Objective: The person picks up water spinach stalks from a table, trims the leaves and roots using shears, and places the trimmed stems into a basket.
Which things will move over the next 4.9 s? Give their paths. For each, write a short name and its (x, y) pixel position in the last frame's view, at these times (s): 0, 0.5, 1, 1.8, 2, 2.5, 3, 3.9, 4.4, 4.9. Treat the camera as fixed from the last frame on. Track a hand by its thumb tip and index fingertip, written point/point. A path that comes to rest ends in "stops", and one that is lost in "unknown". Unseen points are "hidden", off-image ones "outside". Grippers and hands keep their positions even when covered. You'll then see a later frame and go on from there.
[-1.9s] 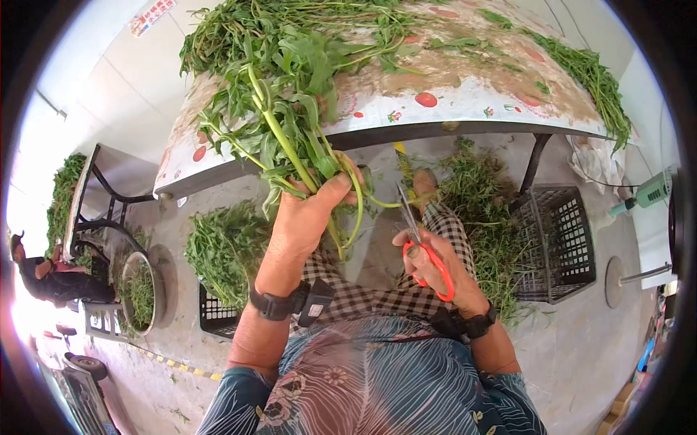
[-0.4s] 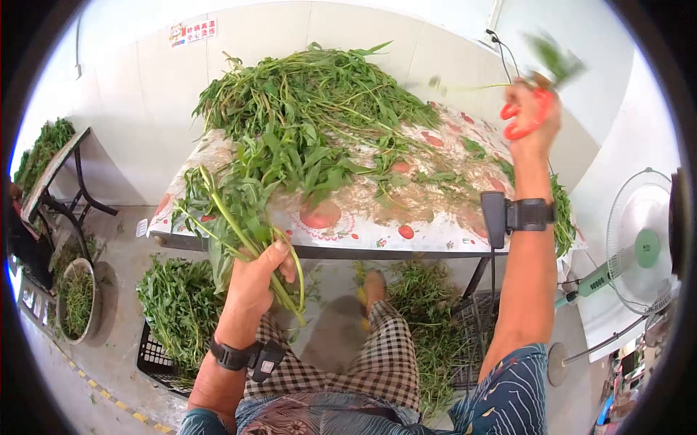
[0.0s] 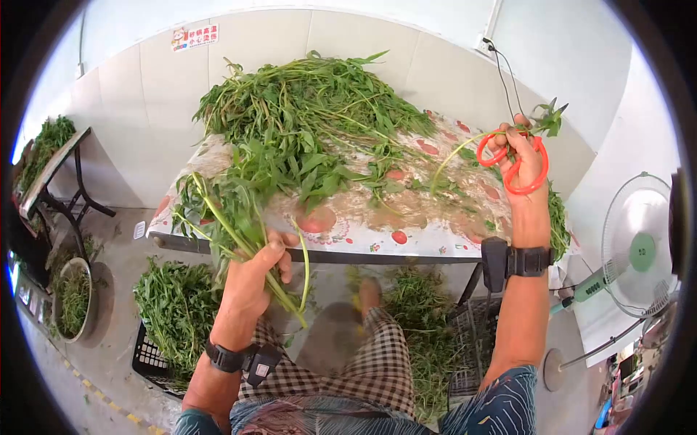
red-handled shears: (516, 150) (452, 160) (440, 201) (366, 325) (365, 326) (450, 294) (387, 200) (408, 203) (436, 177) (377, 156)
bunch of water spinach: (240, 231) (280, 211) (266, 227) (280, 253) (284, 247) (249, 227) (250, 212) (278, 211) (222, 212) (221, 199)
thin water spinach stalk: (479, 137) (399, 190) (280, 236) (301, 256) (300, 253) (257, 204) (259, 186) (290, 184) (219, 174) hidden
left hand: (278, 240)/(279, 244) (340, 255)/(339, 228) (301, 246)/(315, 243) (325, 273)/(330, 274) (332, 281)/(336, 282) (289, 238)/(294, 237) (284, 218)/(288, 220) (318, 234)/(329, 228) (249, 195)/(257, 196) (264, 209)/(268, 207)
right hand: (511, 133)/(513, 116) (414, 166)/(405, 134) (446, 182)/(400, 164) (359, 330)/(353, 307) (357, 331)/(348, 314) (430, 297)/(437, 280) (390, 198)/(387, 184) (385, 211)/(382, 189) (422, 176)/(422, 160) (377, 161)/(370, 150)

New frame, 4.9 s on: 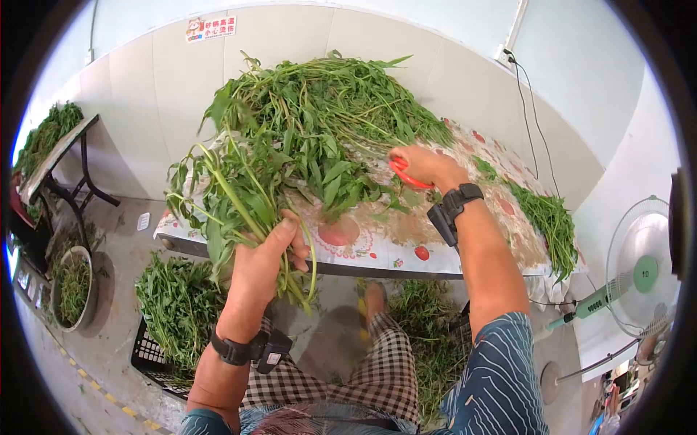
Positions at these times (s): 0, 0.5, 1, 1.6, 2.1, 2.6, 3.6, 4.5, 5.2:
red-handled shears: (401, 166) (438, 161) (418, 165) (394, 166) (519, 201) (496, 255) (495, 252) (381, 344) (409, 342)
bunch of water spinach: (242, 207) (242, 207) (245, 202) (247, 198) (247, 205) (291, 232) (294, 223) (309, 251) (292, 244)
long water spinach stalk: hidden hidden hidden (358, 143) (443, 170) (405, 230) (350, 242) (344, 291) hidden
left hand: (290, 221)/(293, 218) (295, 224)/(297, 222) (296, 223)/(298, 223) (296, 221)/(300, 225) (298, 222)/(301, 222) (338, 248)/(352, 251) (345, 240)/(349, 233) (361, 314)/(362, 311) (343, 291)/(348, 287)
right hand: (401, 172)/(393, 159) (439, 164)/(436, 154) (417, 162)/(415, 156) (399, 164)/(397, 158) (511, 208)/(512, 195) (486, 284)/(481, 255) (487, 245)/(489, 221) (390, 356)/(365, 334) (398, 348)/(393, 333)

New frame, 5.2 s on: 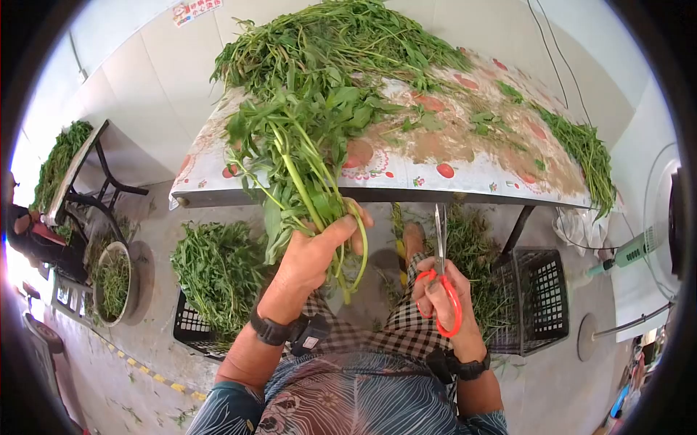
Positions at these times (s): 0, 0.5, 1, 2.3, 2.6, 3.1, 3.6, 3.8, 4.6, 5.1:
red-handled shears: (441, 276) (473, 159) (461, 149) (461, 149) (461, 149) (461, 149) (458, 148) (462, 144) (477, 136) (476, 140)
bunch of water spinach: (300, 174) (304, 172) (275, 170) (610, 55) (587, 137) (589, 145) stops
leafy water spinach sprig: hidden hidden hidden hidden hidden hidden hidden hidden (314, 96) (326, 104)
left hand: (354, 213)/(361, 210) (359, 229)/(360, 230) (341, 202)/(349, 186) (384, 154)/(387, 147) (391, 156)/(387, 151) (396, 157)/(388, 152) (390, 161)/(392, 154) (390, 161)/(393, 154) (363, 159)/(370, 150) (285, 129)/(287, 127)
right hand: (425, 281)/(421, 265) (479, 176)/(482, 140) (411, 220)/(400, 166) (624, 111)/(627, 94) (600, 165)/(598, 154) (614, 157)/(618, 152) (491, 156)/(487, 141) (489, 154)/(490, 148) (494, 143)/(492, 116) (486, 142)/(492, 124)

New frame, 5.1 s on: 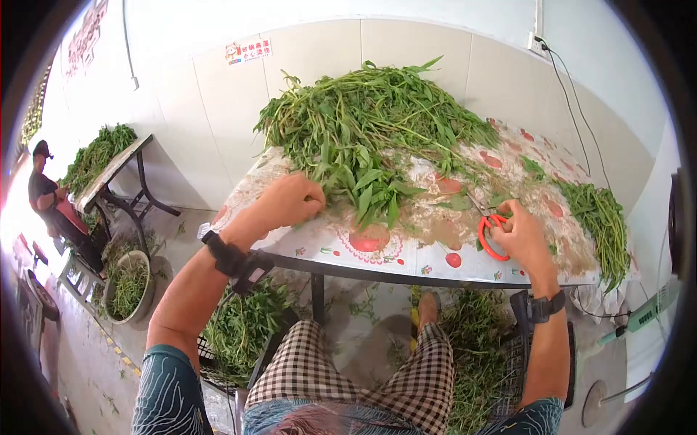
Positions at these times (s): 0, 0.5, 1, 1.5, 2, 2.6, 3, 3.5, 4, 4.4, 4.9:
red-handled shears: (489, 226) (490, 227) (493, 231) (505, 237) (526, 238) (531, 236) (564, 221) (531, 288) (433, 320) (440, 344) (495, 341)
leafy water spinach sprig: (354, 185) (413, 215) (401, 225) (401, 225) hidden hidden hidden hidden hidden hidden hidden
thick branched water spinach stalk: hidden hidden hidden (369, 156) (418, 194) (357, 206) (372, 212) (387, 241) (383, 269) (380, 270) (464, 267)
left hand: (315, 205)/(317, 203) (418, 277)/(425, 273) (357, 195)/(371, 181) (345, 162)/(346, 159) (394, 210)/(399, 196) (287, 266)/(289, 234) (299, 278)/(306, 263) (367, 290)/(384, 265) (389, 364)/(406, 364) (393, 376)/(404, 379) (394, 401)/(403, 394)
right hand: (497, 230)/(505, 211) (498, 232)/(505, 215) (501, 232)/(505, 219) (520, 242)/(516, 225) (536, 244)/(542, 230) (537, 237)/(546, 225) (570, 218)/(564, 214) (535, 274)/(521, 258) (404, 333)/(422, 303) (402, 359)/(425, 317) (483, 350)/(498, 300)

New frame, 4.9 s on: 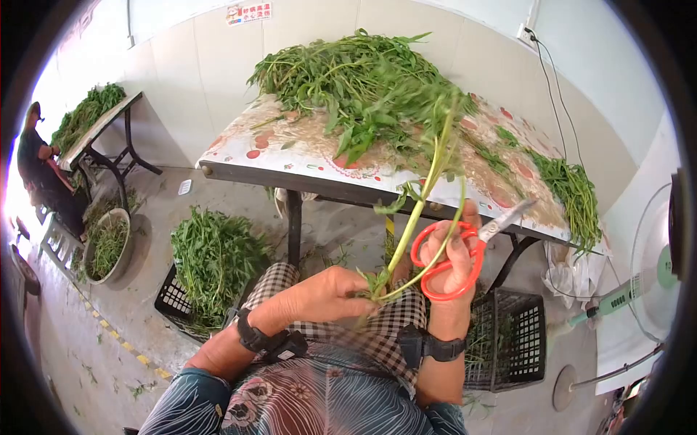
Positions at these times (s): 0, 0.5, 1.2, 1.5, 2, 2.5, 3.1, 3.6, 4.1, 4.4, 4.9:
red-handled shears: (466, 248) (446, 251) (403, 280) (397, 279) (390, 275) (428, 269) (414, 296) (433, 287) (412, 263) (368, 225) (375, 239)
thick branched water spinach stalk: (433, 174) (414, 170) (407, 172) (412, 176) (419, 178) (399, 163) (422, 174) (422, 174) (422, 174) (398, 162) (376, 161)
slender water spinach shoot: hidden hidden hidden hidden hidden (458, 194) (458, 194) (446, 141) (385, 122) (412, 146) (280, 63)
left hand: (372, 307)/(380, 302) (347, 237)/(363, 227) (349, 226)/(354, 215) (362, 236)/(365, 229) (367, 243)/(370, 234) (345, 215)/(350, 208) (434, 234)/(436, 224) (413, 181)/(428, 181) (341, 157)/(356, 155) (359, 155)/(369, 172) (219, 103)/(232, 97)
right hand: (455, 241)/(466, 202) (430, 241)/(433, 221) (391, 280)/(390, 256) (379, 278)/(390, 251) (371, 279)/(385, 252) (433, 269)/(407, 246) (411, 293)/(398, 293) (436, 288)/(418, 282) (411, 261)/(399, 247) (350, 209)/(358, 202) (357, 234)/(368, 219)

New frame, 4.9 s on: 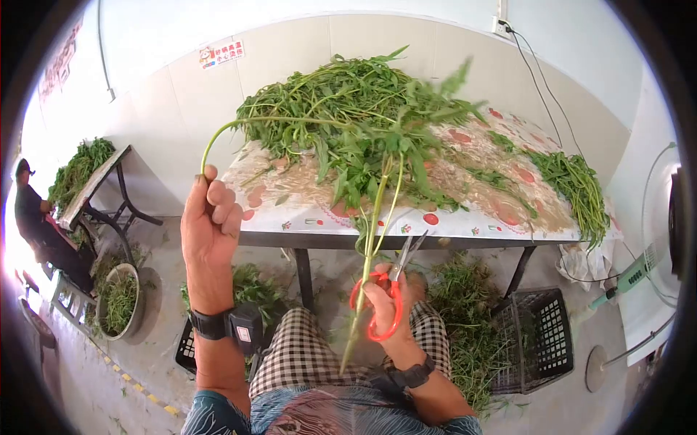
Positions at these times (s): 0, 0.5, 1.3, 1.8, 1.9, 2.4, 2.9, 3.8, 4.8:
red-handled shears: (387, 288) (426, 267) (440, 308) (445, 304) (449, 297) (436, 293) (405, 290) (448, 277) (439, 308)
thick branched water spinach stalk: (376, 212) (389, 219) (382, 243) stops
slender water spinach shoot: (256, 120) (370, 265) (253, 222) (263, 229) (260, 218) (315, 216) (351, 221) (364, 176) (368, 206)
left hand: (200, 177)/(213, 169) (314, 324)/(320, 329) (258, 265)/(266, 254) (264, 250)/(276, 248) (256, 245)/(269, 244) (307, 271)/(322, 274) (340, 270)/(344, 283) (368, 199)/(355, 197) (406, 198)/(404, 191)
right hand: (368, 287)/(377, 269) (406, 267)/(413, 250) (435, 297)/(432, 289) (439, 296)/(433, 287) (446, 283)/(434, 278) (429, 295)/(416, 271) (386, 304)/(384, 279) (455, 286)/(429, 269) (435, 321)/(424, 295)

